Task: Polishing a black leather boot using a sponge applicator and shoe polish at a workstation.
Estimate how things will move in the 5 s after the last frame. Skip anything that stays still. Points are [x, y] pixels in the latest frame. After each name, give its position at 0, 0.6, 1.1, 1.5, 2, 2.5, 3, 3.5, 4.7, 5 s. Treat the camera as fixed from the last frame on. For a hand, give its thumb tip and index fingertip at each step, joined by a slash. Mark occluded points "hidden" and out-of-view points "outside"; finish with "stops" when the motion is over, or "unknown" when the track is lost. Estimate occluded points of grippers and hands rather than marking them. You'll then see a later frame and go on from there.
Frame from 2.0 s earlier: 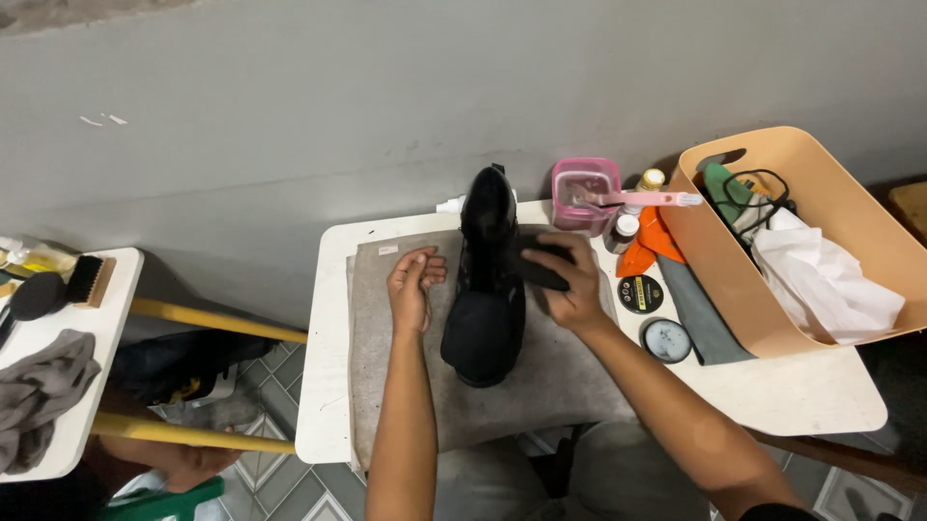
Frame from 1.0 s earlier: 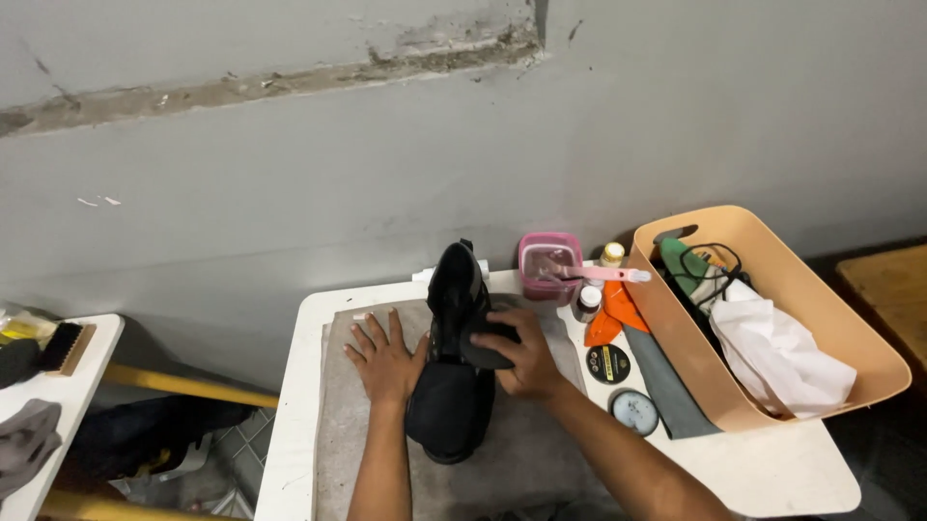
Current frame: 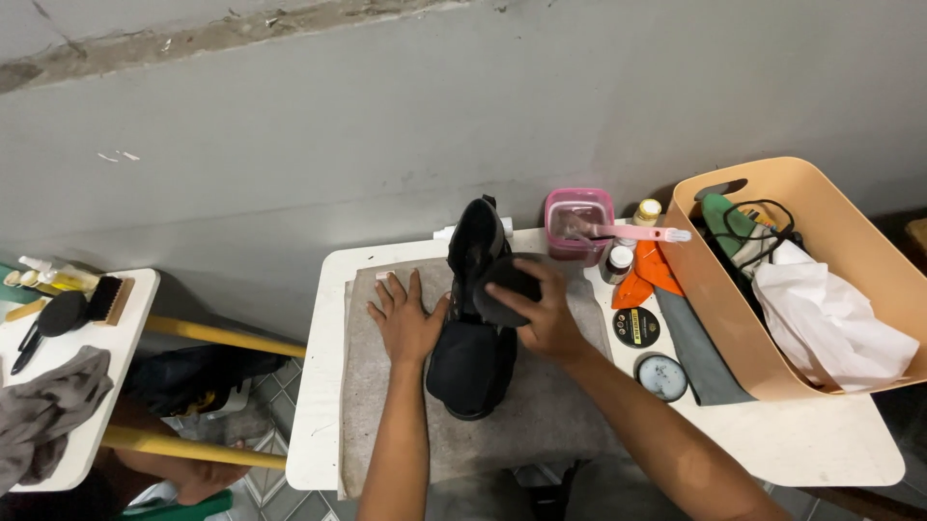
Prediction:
round black sponge applicator: [505, 292] [508, 302] [516, 292] [511, 299] [510, 309] [510, 318] [514, 329] [512, 332] [516, 314] [523, 298]
right hand: [510, 307]/[489, 285] [510, 314]/[495, 315] [520, 301]/[504, 293] [511, 308]/[495, 299] [512, 308]/[508, 324] [509, 313]/[515, 332] [503, 337]/[514, 333] [500, 342]/[520, 335] [504, 326]/[519, 315] [510, 300]/[519, 289]

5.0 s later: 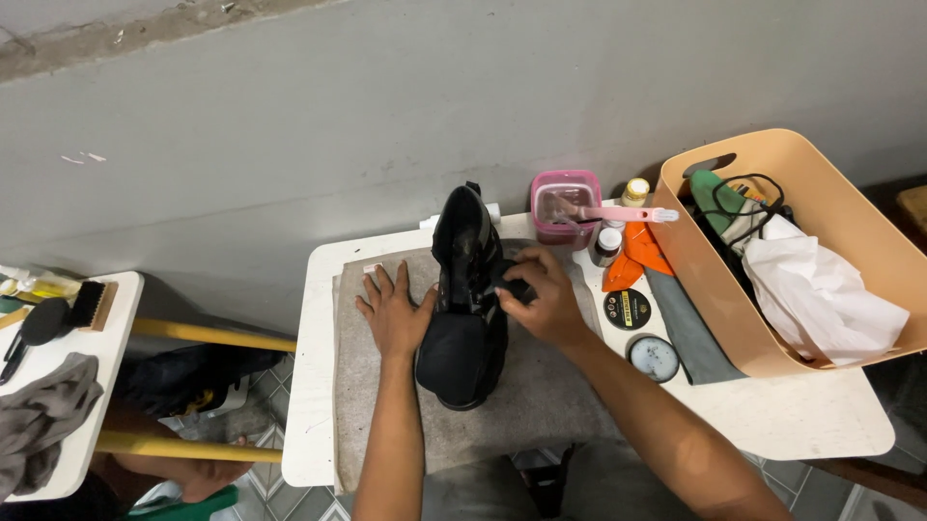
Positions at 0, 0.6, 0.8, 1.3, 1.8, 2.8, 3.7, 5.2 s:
black leather boot: [463, 300] [463, 300] [463, 300] [463, 300] [463, 300] [468, 299] [432, 296] [438, 297]
round black sponge applicator: [511, 285] [708, 363] [680, 372] [667, 370] [666, 370] [606, 333] [495, 261] [488, 268]
left hand: [438, 285]/[403, 266] [438, 288]/[404, 268] [438, 290]/[404, 268] [439, 287]/[405, 267] [438, 287]/[405, 266] [446, 281]/[421, 247] [391, 270]/[398, 258] [399, 278]/[408, 275]
right hand: [498, 288]/[506, 277] [689, 371]/[697, 361] [670, 384]/[674, 376] [655, 381]/[660, 378] [656, 380]/[662, 379] [620, 314]/[601, 304] [480, 271]/[480, 255] [485, 277]/[475, 276]

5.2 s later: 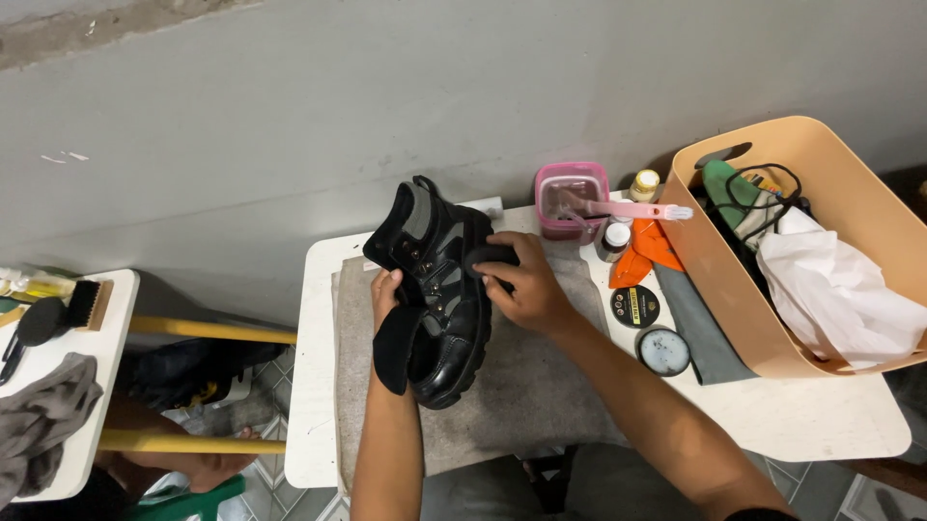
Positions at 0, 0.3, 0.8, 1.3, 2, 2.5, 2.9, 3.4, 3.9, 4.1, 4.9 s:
round black sponge applicator: [490, 263] [490, 268] [488, 266] [491, 260] [489, 279] [490, 278] [491, 280] [488, 283] [488, 276] [489, 281] [493, 267]
right hand: [487, 273]/[476, 272] [486, 276]/[476, 275] [482, 287]/[471, 267] [493, 269]/[476, 267] [489, 284]/[480, 287] [490, 286]/[480, 285] [488, 286]/[480, 286] [487, 291]/[476, 287] [481, 299]/[472, 274] [485, 321]/[475, 275] [483, 284]/[475, 260]

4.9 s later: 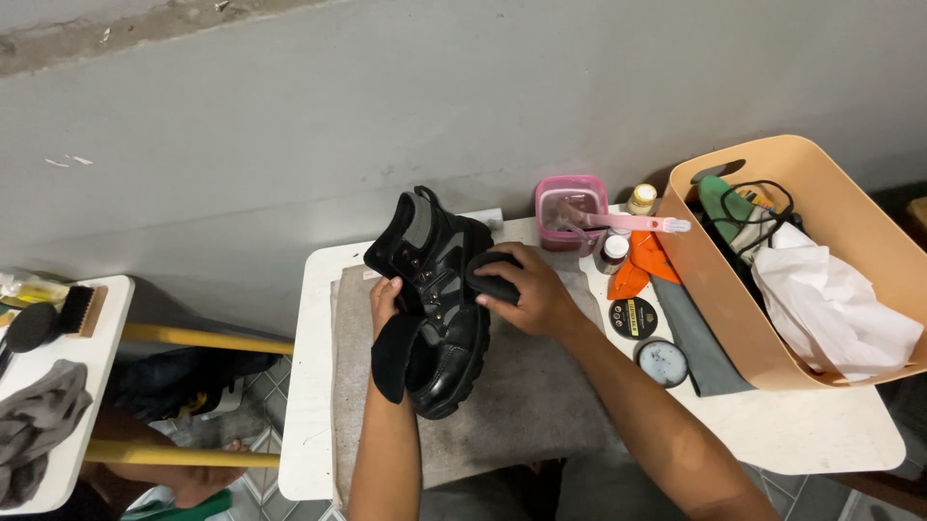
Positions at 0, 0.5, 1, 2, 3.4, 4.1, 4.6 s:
round black sponge applicator: [492, 278] [495, 285] [495, 296] [495, 295] [491, 280] stops
right hand: [482, 294]/[474, 271] [481, 291]/[478, 273] [477, 308]/[472, 291] [476, 303]/[471, 290] [484, 273]/[482, 268] [482, 293]/[474, 277] [486, 286]/[474, 278]

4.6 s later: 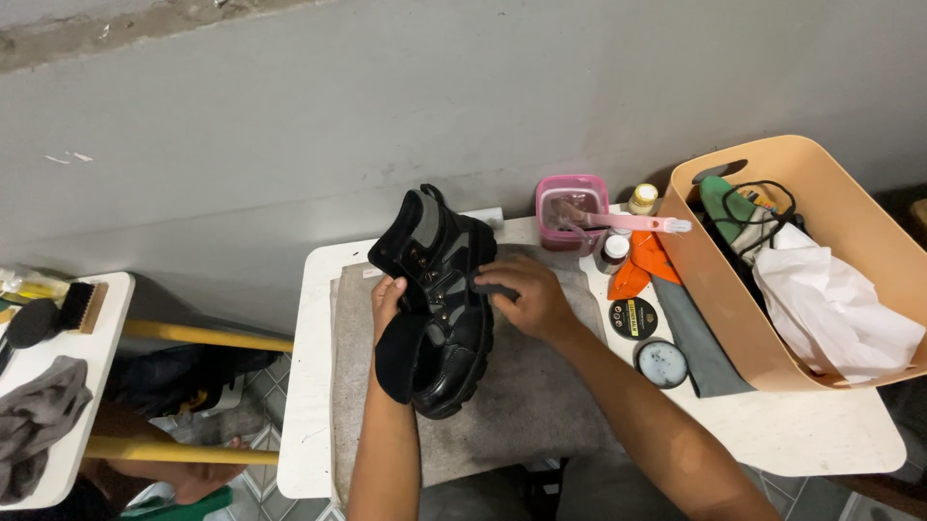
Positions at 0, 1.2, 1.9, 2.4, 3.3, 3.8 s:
round black sponge applicator: [492, 287] [498, 281] [494, 291] [495, 280] [491, 296] [495, 250]
right hand: [489, 286]/[477, 278] [495, 294]/[473, 282] [497, 304]/[476, 298] [496, 293]/[476, 278] [493, 311]/[470, 310] [490, 269]/[476, 244]

